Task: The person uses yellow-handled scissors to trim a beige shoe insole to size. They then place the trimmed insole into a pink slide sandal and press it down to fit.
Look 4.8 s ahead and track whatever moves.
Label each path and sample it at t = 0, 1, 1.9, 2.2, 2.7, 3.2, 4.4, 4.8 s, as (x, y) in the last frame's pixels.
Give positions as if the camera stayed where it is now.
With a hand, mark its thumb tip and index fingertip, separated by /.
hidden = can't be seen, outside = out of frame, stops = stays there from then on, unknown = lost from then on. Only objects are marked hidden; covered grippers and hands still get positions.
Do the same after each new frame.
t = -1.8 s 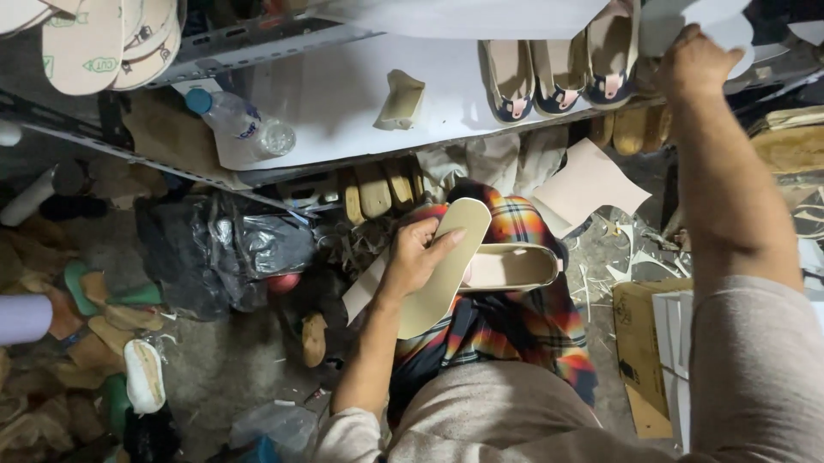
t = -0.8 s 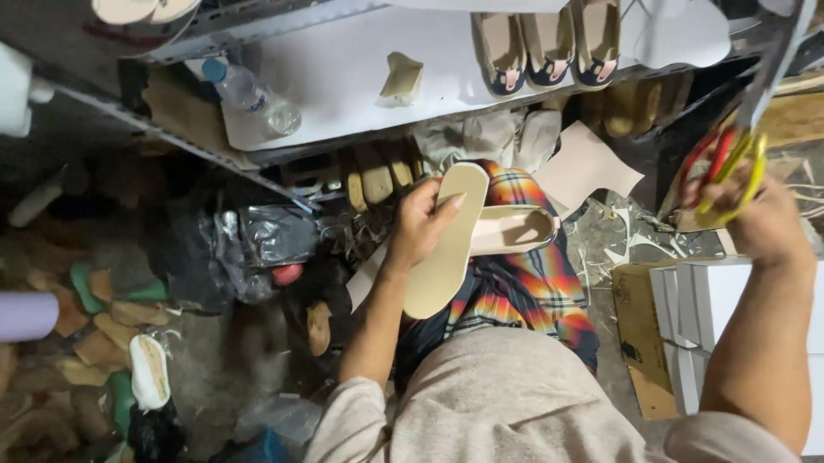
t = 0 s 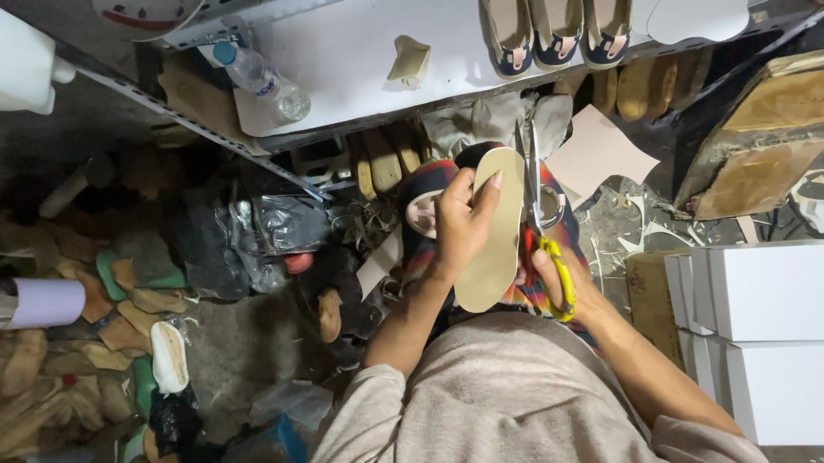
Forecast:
beige shoe insole: (493, 231) (492, 249) (562, 206) (572, 221) (574, 213) (583, 230) (584, 240) (585, 241)
scissors with yellow and red handles: (538, 228) (536, 227) (604, 243) (607, 244) (619, 247) stops
left hand: (497, 177)/(489, 196) (489, 183)/(486, 198) (554, 130)/(551, 136) (599, 149)/(588, 154) (587, 139)/(583, 136) (596, 149)/(589, 146) (601, 156)/(594, 154) (601, 155)/(596, 156)
right hand: (525, 254)/(516, 275) (537, 253)/(531, 276) (602, 266)/(584, 301) (602, 264)/(598, 290) (608, 265)/(600, 306) (602, 275)/(594, 291) (609, 273)/(607, 290) (609, 275)/(609, 292)

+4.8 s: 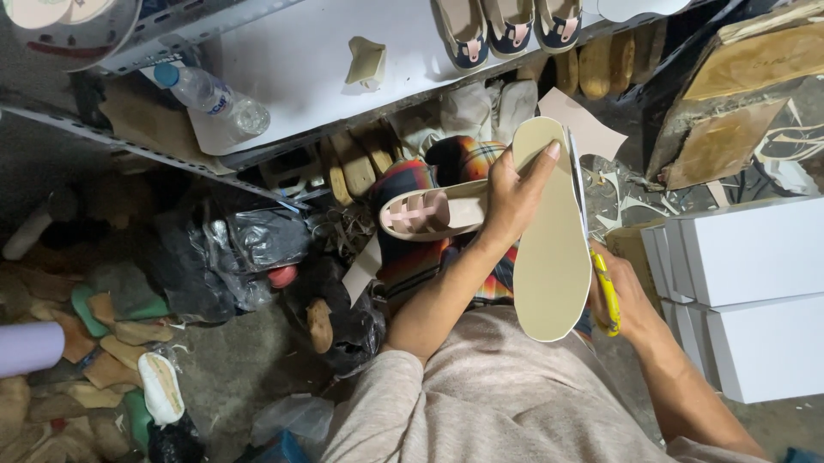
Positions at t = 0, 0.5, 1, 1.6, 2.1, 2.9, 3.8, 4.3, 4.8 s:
beige shoe insole: (551, 231) (551, 231) (541, 234) (537, 231) (538, 232) (535, 236) (531, 248) (519, 191) (480, 182)
scissors with yellow and red handles: (588, 238) (588, 237) (616, 221) (593, 224) (594, 228) (600, 232) (653, 163) (695, 155) (601, 203)
left hand: (557, 144)/(553, 145) (557, 146)/(553, 149) (574, 158)/(566, 157) (577, 147)/(568, 163) (583, 158)/(569, 171) (583, 159)/(570, 172) (598, 192)/(599, 196) (577, 195)/(586, 176) (571, 149)/(574, 160)
right hand: (581, 260)/(584, 276) (581, 260)/(586, 274) (602, 238)/(581, 255) (591, 244)/(572, 271) (592, 246)/(578, 270) (593, 250)/(587, 279) (592, 200)/(593, 204) (613, 170)/(615, 172) (587, 225)/(563, 236)

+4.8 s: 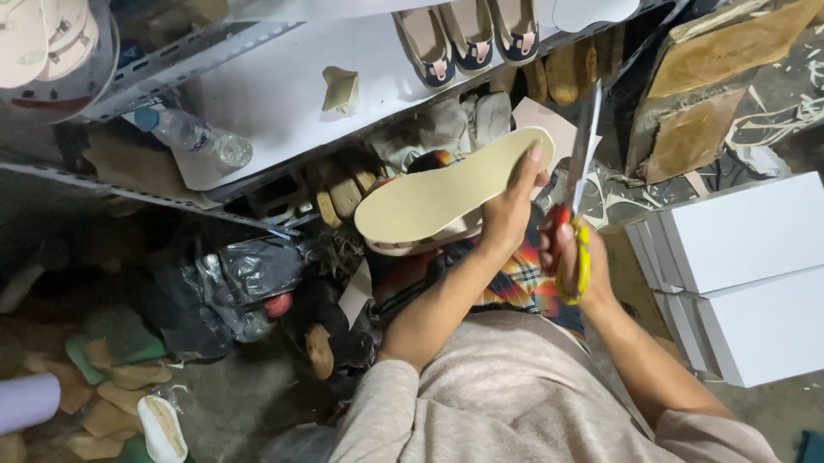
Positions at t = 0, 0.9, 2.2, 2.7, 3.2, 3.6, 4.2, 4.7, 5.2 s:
beige shoe insole: (456, 190) (457, 201) (451, 193) (449, 190) (446, 186) (445, 185) (443, 179) (448, 178) (446, 170)
scissors with yellow and red handles: (574, 199) (551, 220) (558, 225) (562, 227) (563, 228) (565, 230) (571, 233) stops
left hand: (537, 150)/(542, 160) (539, 147)/(530, 142) (539, 145)/(543, 157) (539, 149)/(546, 154) (538, 152)/(542, 157) (530, 142)/(538, 151) (530, 143)/(544, 163) (552, 163)/(561, 181) (555, 163)/(559, 186)
right hand: (563, 222)/(543, 235) (540, 239)/(523, 260) (554, 243)/(523, 256) (557, 247)/(540, 268) (560, 246)/(544, 267) (560, 245)/(547, 271) (569, 251)/(555, 272) (572, 250)/(554, 269) (577, 253)/(562, 278)

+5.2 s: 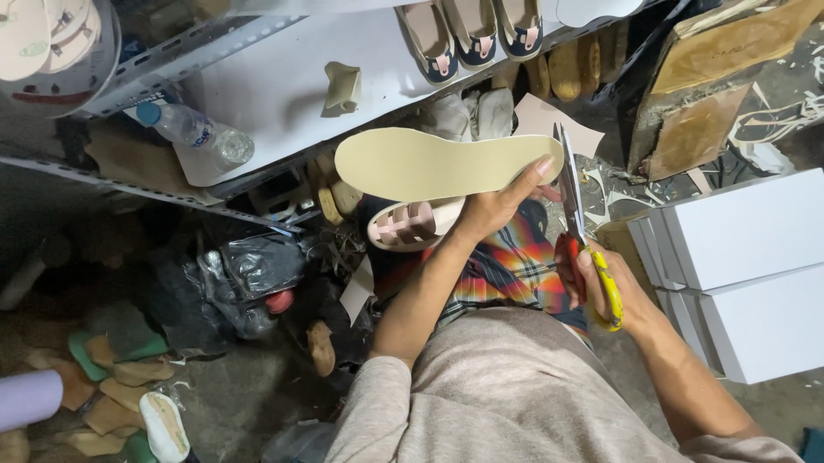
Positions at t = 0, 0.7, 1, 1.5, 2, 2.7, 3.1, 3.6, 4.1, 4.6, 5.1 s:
beige shoe insole: (448, 166) (446, 151) (448, 149) (453, 154) (443, 140) (453, 126) (453, 118) (463, 112) (471, 109) (508, 129) (498, 114)
scissors with yellow and red handles: (578, 231) (583, 236) (583, 236) (585, 235) (584, 240) (579, 243) (579, 245) (582, 249) (582, 246) (598, 197) (591, 204)
left hand: (558, 159)/(561, 182) (553, 173)/(553, 188) (552, 173)/(555, 189) (559, 169)/(559, 177) (547, 175)/(546, 188) (537, 159)/(530, 168) (540, 166)/(532, 168) (528, 180)/(534, 176) (531, 184)/(541, 180) (566, 207)/(557, 212) (533, 152)/(531, 152)
right hand: (579, 249)/(564, 275) (584, 255)/(579, 282) (585, 256)/(579, 280) (585, 253)/(577, 277) (586, 257)/(583, 283) (580, 260)/(585, 288) (580, 264)/(583, 291) (583, 275)/(588, 292) (583, 276)/(596, 291) (563, 227)/(564, 235) (557, 229)/(558, 242)

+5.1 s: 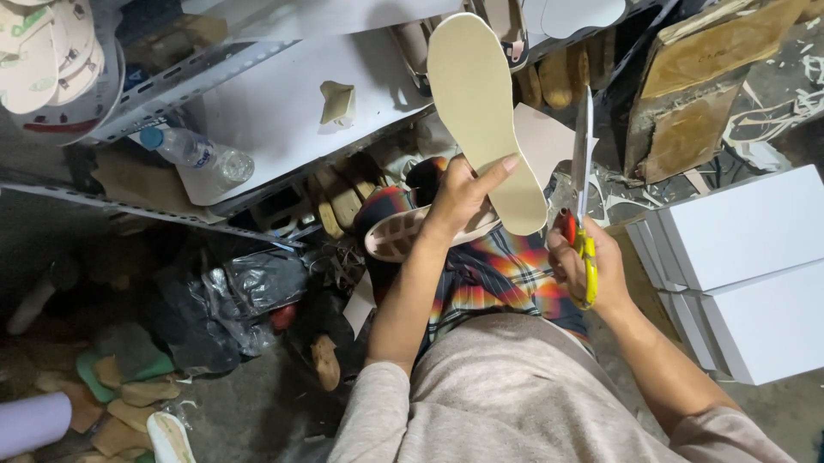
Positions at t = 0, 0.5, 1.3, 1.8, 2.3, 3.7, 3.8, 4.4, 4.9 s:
beige shoe insole: (484, 125) (509, 138) (509, 159) (512, 165) (510, 164) (514, 162) (515, 162) (518, 167) (515, 180)
scissors with yellow and red handles: (581, 208) (591, 198) (569, 232) (571, 231) (570, 233) (570, 231) (570, 231) (589, 220) (606, 216)
left hand: (519, 160)/(517, 160) (546, 173)/(541, 172) (527, 160)/(519, 148) (525, 160)/(517, 145) (526, 162)/(519, 149) (532, 159)/(523, 158) (533, 159)/(525, 157) (537, 157)/(529, 158) (509, 144)/(500, 140)
right hand: (548, 234)/(551, 246) (556, 223)/(560, 236) (557, 255)/(566, 278) (557, 256)/(568, 281) (558, 254)/(569, 278) (553, 248)/(568, 279) (553, 247)/(569, 280) (565, 237)/(554, 263) (594, 241)/(582, 262)

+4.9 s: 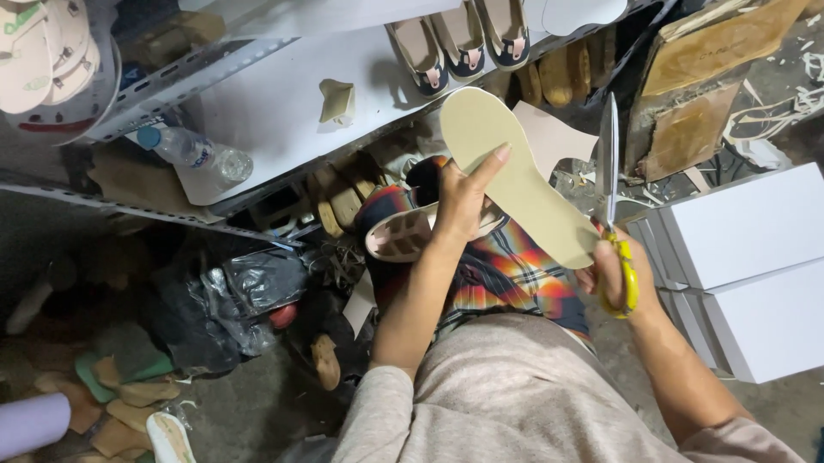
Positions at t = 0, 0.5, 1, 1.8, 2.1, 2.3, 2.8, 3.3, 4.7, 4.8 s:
beige shoe insole: (518, 180) (499, 168) (537, 194) (536, 195) (536, 198) (539, 198) (536, 202) (525, 219) stops
scissors with yellow and red handles: (609, 216) (594, 222) (577, 233) (574, 227) (573, 227) (574, 227) (593, 216) (579, 235) (571, 242) (570, 242)
left hand: (512, 144)/(502, 140) (504, 146)/(479, 142) (523, 158)/(508, 147) (524, 160)/(510, 145) (529, 163)/(518, 152) (534, 163)/(519, 151) (533, 167)/(519, 155) (516, 141)/(513, 152) (523, 146)/(521, 164) (524, 149)/(520, 165)
right hand: (597, 241)/(585, 262) (576, 237)/(557, 252) (555, 249)/(561, 284) (556, 243)/(562, 281) (565, 243)/(566, 276) (565, 237)/(562, 269) (578, 224)/(561, 250) (559, 264)/(564, 270) (563, 256)/(565, 273) (564, 256)/(568, 277)

